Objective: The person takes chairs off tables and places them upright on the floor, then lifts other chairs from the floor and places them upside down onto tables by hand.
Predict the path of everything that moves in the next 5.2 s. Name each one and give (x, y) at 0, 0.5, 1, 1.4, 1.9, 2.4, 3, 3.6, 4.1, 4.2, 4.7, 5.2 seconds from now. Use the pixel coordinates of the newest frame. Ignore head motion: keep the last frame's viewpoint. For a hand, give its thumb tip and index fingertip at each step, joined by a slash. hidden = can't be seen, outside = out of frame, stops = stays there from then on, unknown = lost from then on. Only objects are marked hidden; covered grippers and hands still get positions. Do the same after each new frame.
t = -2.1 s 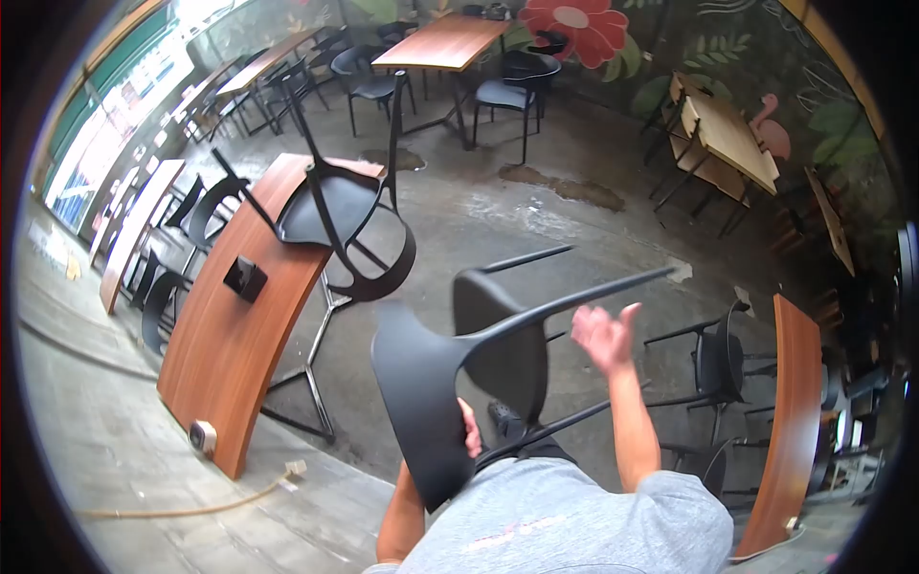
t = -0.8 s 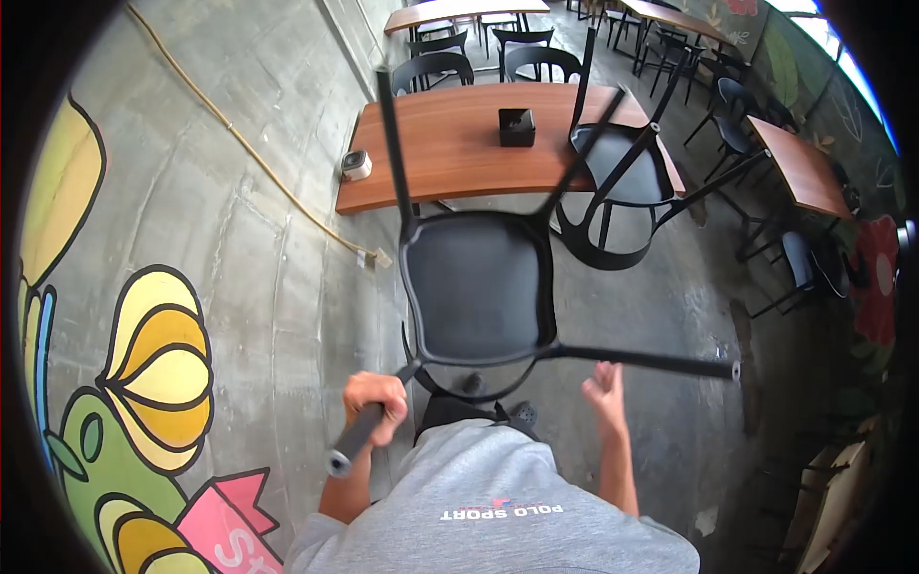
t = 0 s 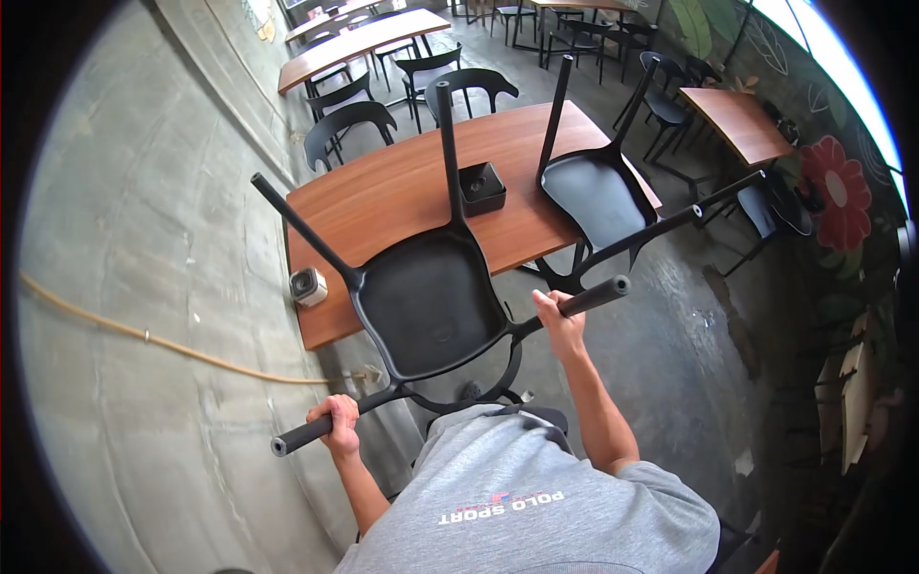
black plastic chair: (428, 301) (407, 270) stops
black plastic chair: (471, 96) (471, 96) (471, 96) (471, 96) (471, 96) (471, 96) (471, 96) (471, 96) (471, 96) (471, 96) (486, 116) (481, 114)
left hand: (334, 401)/(341, 420) (323, 346)/(332, 369) (336, 355)/(328, 365) (647, 365)/(646, 366) (757, 311)/(751, 316) (758, 228)/(754, 233) (729, 145)/(723, 150) (651, 66)/(654, 74) (585, 37)/(594, 41) (568, 37)/(577, 41) (474, 89)/(481, 102) (447, 95)/(457, 104)
right hand: (537, 295)/(556, 319) (503, 264)/(517, 286) (534, 334)/(544, 312) (670, 398)/(662, 386) (754, 331)/(749, 328) (766, 242)/(760, 243) (731, 140)/(727, 142) (655, 60)/(653, 64) (596, 24)/(590, 27) (582, 21)/(577, 26) (518, 21)/(516, 24) (480, 28)/(480, 31)

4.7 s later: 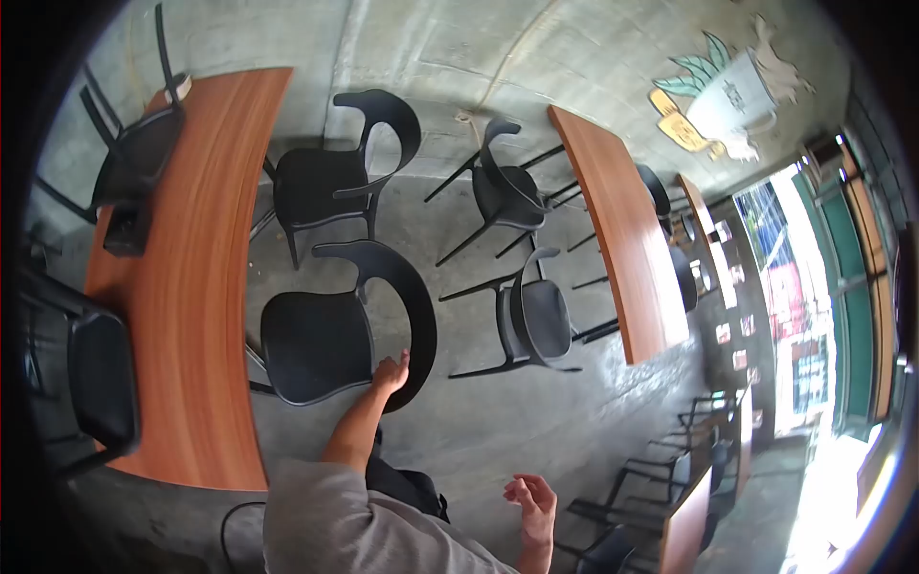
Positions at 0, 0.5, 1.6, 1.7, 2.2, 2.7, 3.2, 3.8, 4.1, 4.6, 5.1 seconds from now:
black plastic chair: (319, 344) (321, 336) (491, 479) (485, 493) (409, 477) (280, 446) (208, 422) (203, 393) (195, 390) (199, 385) (200, 382)
left hand: (407, 351)/(394, 364) (392, 293)/(396, 319) outside outside outside/(548, 570) outside (274, 547)/(304, 566) (283, 485)/(312, 504) (276, 476)/(301, 496) (276, 475)/(281, 484) (335, 277)/(335, 292)
right hand: (512, 488)/(511, 480) (534, 390)/(527, 390) (526, 502)/(520, 494) (532, 561)/(529, 533) (508, 573)/outside (322, 333)/(335, 300) (285, 122)/(328, 122) (247, 218)/(271, 233) (239, 225)/(257, 239) (230, 229)/(248, 242) (347, 164)/(346, 166)

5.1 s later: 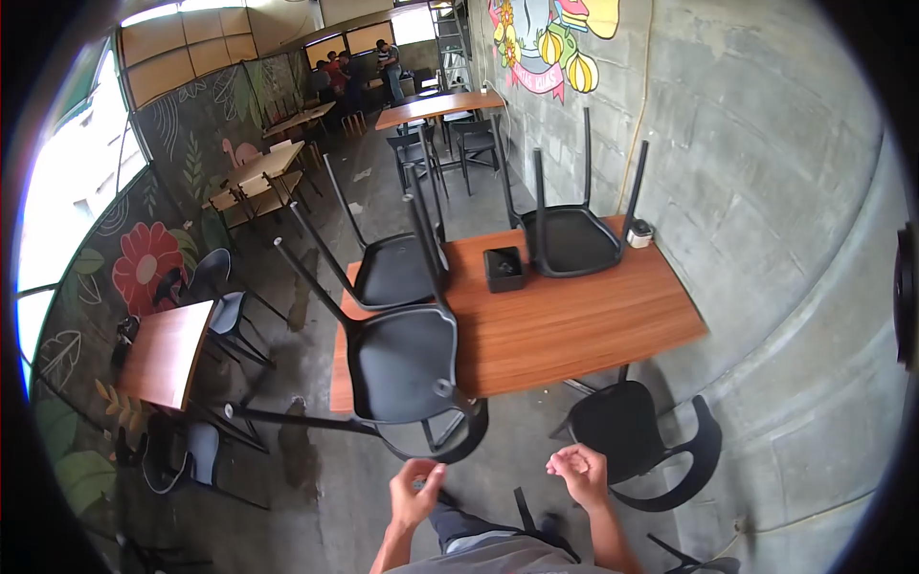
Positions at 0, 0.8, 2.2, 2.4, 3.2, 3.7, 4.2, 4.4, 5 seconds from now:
black plastic chair: (620, 429) (620, 429) (603, 458) (623, 465) (602, 485) (611, 479) (636, 427) (632, 405) (607, 328)
left hand: (441, 470)/(437, 470) (619, 528)/(615, 520) (658, 521)/(633, 522) (616, 567)/(597, 564) (481, 562)/(440, 532) (636, 560)/(624, 536) (638, 491)/(625, 500) (624, 459)/(617, 468) (604, 391)/(584, 405)
right hand: (554, 458)/(555, 457) (708, 500)/(680, 498) (669, 505)/(623, 511) (700, 484)/(658, 488) (668, 504)/(643, 523) (560, 537)/(565, 534) (609, 517)/(612, 500) (660, 489)/(670, 488) (717, 342)/(715, 348)

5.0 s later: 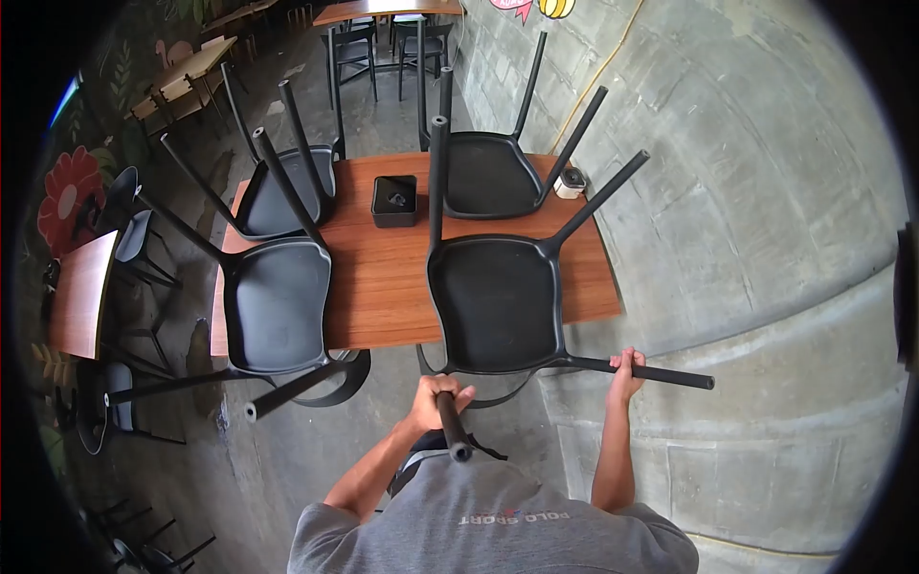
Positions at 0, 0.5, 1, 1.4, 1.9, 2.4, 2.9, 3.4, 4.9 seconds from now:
black plastic chair: (497, 304) (514, 282) (598, 336) (581, 420) stops
left hand: (472, 390)/(447, 403) (501, 377)/(478, 386) (495, 375)/(484, 377) (566, 520)/(554, 521) outside outside outside outside outside
right hand: (629, 347)/(625, 353) (639, 319)/(634, 323) (565, 430)/(566, 434) outside outside outside (223, 551)/(215, 540) outside outside

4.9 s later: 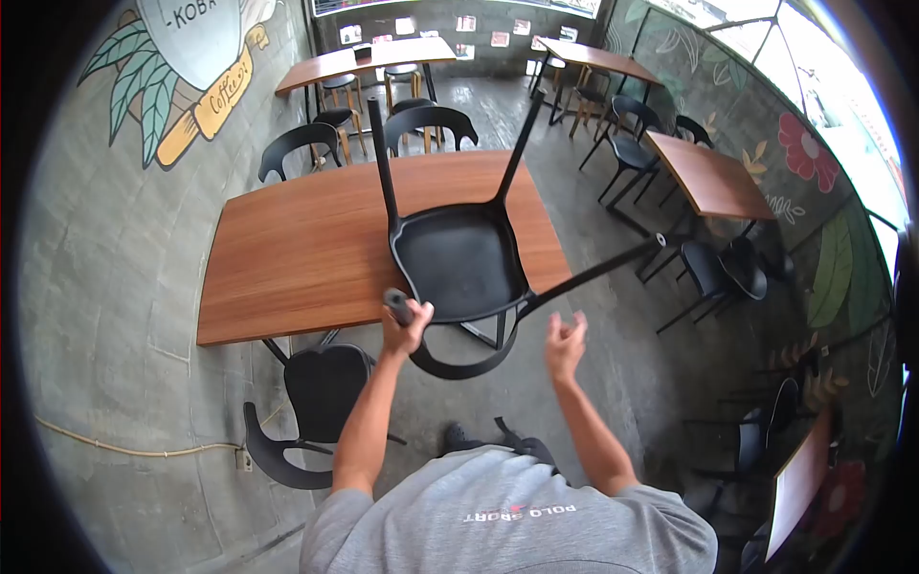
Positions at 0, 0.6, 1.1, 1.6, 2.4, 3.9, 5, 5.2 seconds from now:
black plastic chair: (326, 392) (326, 392) (326, 392) (326, 392) (416, 458) (297, 469) (261, 331) (261, 309)
left hand: (429, 302)/(422, 325) (417, 302)/(411, 306) (435, 445)/(439, 446) (367, 445)/(355, 443) (368, 479)/(370, 496) outside (154, 381)/(161, 403) (161, 360)/(165, 382)
right hand: (549, 317)/(570, 314) (535, 362)/(550, 350) (510, 478)/(508, 470) (499, 548)/(492, 537) (465, 553)/(462, 552) (389, 544)/(414, 534) (266, 367)/(280, 390) (264, 338)/(275, 358)

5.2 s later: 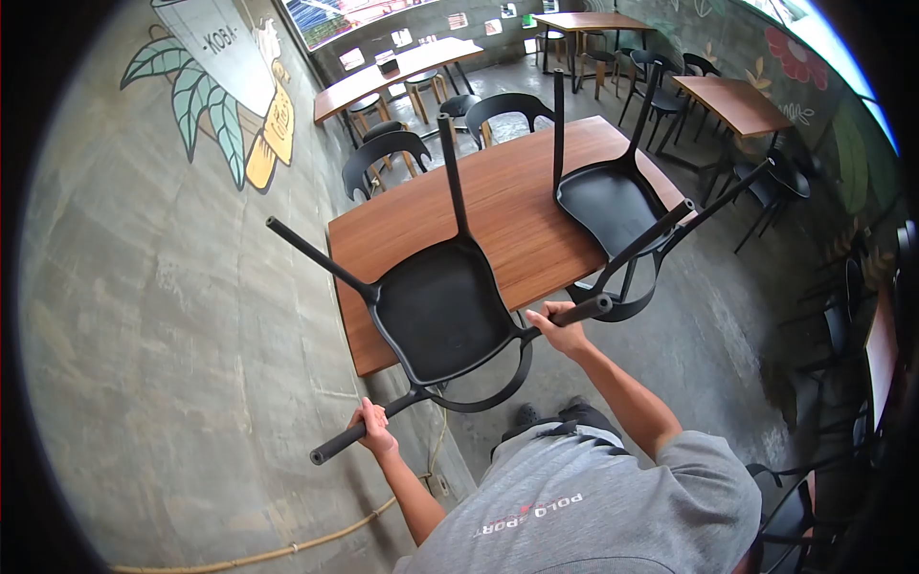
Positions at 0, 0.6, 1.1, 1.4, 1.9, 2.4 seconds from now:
left hand: (361, 399)/(373, 424) (345, 370)/(355, 384) (619, 390)/(616, 399) (772, 406)/(767, 407) (812, 347)/(806, 349) (787, 223)/(782, 223)
right hand: (528, 311)/(546, 328) (516, 308)/(533, 299) (668, 403)/(661, 402) (778, 407)/(770, 401) (820, 348)/(813, 345) (797, 227)/(792, 225)

